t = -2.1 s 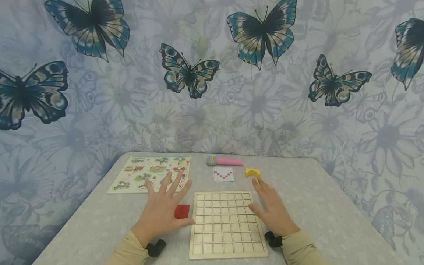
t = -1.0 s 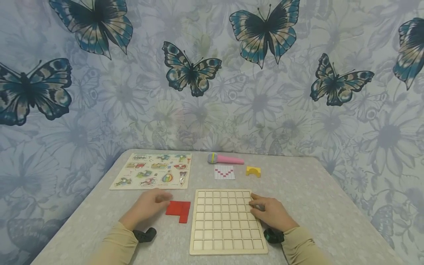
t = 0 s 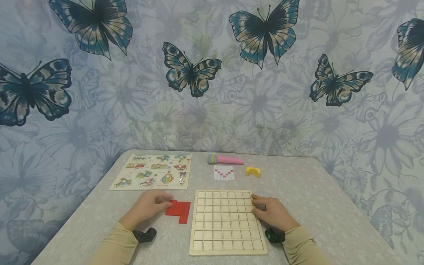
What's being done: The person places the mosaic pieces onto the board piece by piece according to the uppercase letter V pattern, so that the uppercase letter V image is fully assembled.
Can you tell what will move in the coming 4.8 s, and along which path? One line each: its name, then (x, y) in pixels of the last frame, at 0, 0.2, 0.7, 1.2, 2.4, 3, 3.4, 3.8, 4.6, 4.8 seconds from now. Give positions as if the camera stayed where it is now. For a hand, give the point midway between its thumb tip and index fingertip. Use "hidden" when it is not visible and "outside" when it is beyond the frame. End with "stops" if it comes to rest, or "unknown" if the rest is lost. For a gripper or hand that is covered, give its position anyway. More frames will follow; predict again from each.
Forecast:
red square mosaic tile: (174, 203) (174, 202) (174, 201) (175, 197) (222, 229) (228, 234) stops
left hand: (168, 201) (167, 201) (169, 201) (171, 198) (218, 230) (222, 236) stops

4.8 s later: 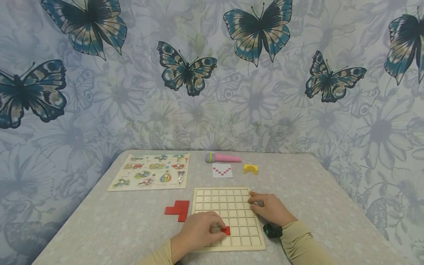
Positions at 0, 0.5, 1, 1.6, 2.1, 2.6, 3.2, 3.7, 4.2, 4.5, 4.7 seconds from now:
red square mosaic tile: (178, 204) (178, 204) (178, 204) (178, 202) (178, 201) (179, 200) (188, 201) (205, 213) (215, 221) stops
left hand: (221, 232) (188, 198) (173, 201) (172, 200) (172, 201) (173, 201) (183, 202) (200, 213) (210, 224) stops

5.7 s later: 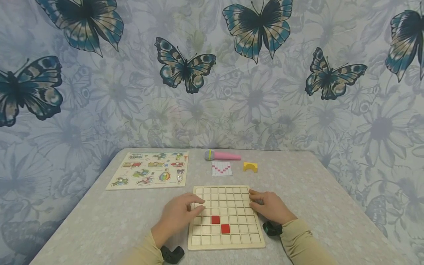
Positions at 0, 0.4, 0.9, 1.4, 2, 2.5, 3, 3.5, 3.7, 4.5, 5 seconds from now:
red square mosaic tile: (185, 202) (185, 202) (185, 202) (185, 201) (185, 200) (185, 200) (185, 199) (188, 200) (194, 202) (208, 212) (208, 211)
left hand: (199, 206) (179, 199) (179, 201) (179, 199) (179, 199) (179, 199) (180, 200) (184, 200) (189, 203) (203, 214) (202, 214)

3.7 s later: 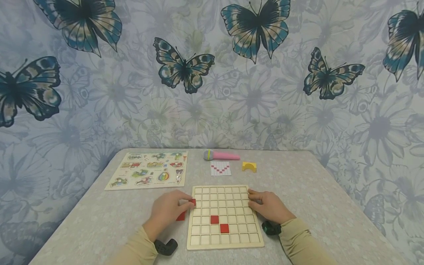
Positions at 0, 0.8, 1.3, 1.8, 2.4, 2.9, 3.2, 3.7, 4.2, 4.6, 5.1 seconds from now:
red square mosaic tile: (193, 202) (207, 212) stops
left hand: (188, 203) (202, 214) (201, 214) (201, 213) (200, 213) (186, 197) (178, 202) (179, 207) (179, 206) (180, 206) (185, 205)

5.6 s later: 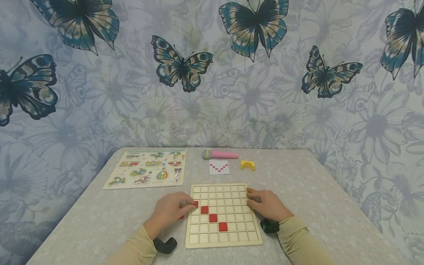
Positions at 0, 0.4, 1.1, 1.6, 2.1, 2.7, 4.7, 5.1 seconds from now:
red square mosaic tile: (164, 207) (164, 207) (164, 207) (164, 207) (164, 207) (164, 207) (166, 204) (169, 198)
left hand: (190, 206) (190, 207) (190, 205) (195, 208) (201, 212) (199, 210) (160, 205) (164, 199)

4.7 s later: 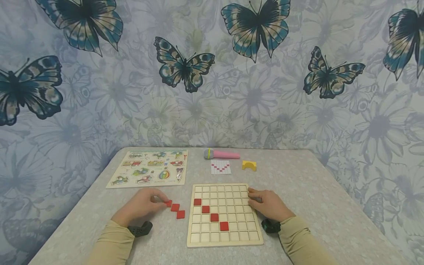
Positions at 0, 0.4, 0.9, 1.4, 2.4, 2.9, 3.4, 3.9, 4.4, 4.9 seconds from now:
red square mosaic tile: (168, 203) (171, 197) (191, 201) (208, 209) (234, 217) stops
left hand: (162, 204) (166, 198) (184, 202) (204, 210) (228, 220) (228, 221) (229, 220) (195, 192) (167, 199) (169, 208)

